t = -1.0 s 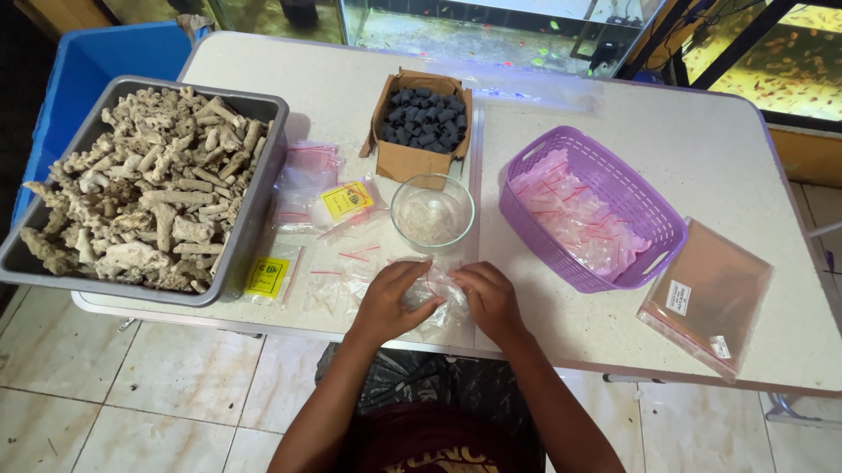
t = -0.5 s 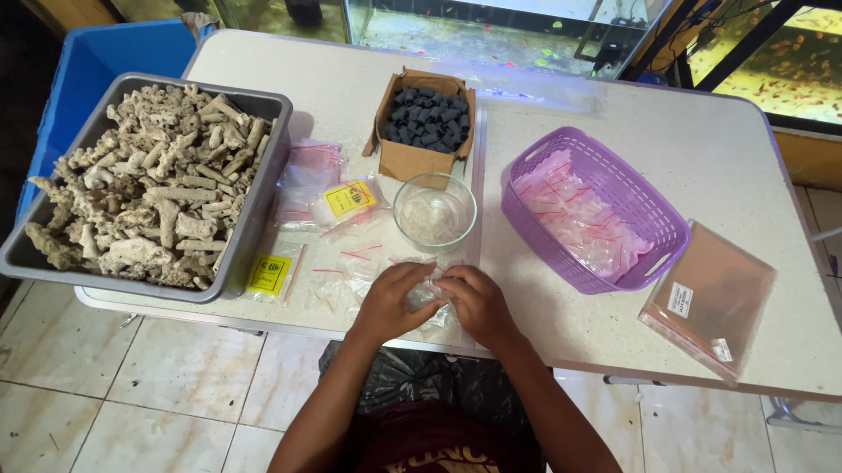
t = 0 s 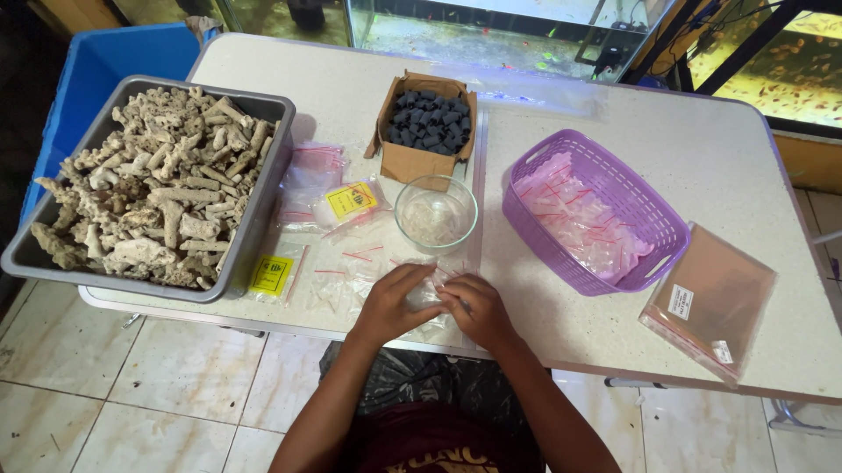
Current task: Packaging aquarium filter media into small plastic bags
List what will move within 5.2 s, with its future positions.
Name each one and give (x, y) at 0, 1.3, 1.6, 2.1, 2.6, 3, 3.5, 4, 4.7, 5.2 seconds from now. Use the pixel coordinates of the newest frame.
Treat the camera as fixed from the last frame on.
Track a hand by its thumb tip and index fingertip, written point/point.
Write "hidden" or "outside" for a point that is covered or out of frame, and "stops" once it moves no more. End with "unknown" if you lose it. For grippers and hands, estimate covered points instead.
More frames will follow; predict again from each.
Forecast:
left hand: (441, 306)/(436, 268) (433, 295)/(431, 286) (434, 300)/(431, 272) (437, 298)/(435, 290) (437, 303)/(437, 284) (432, 293)/(434, 290) stops

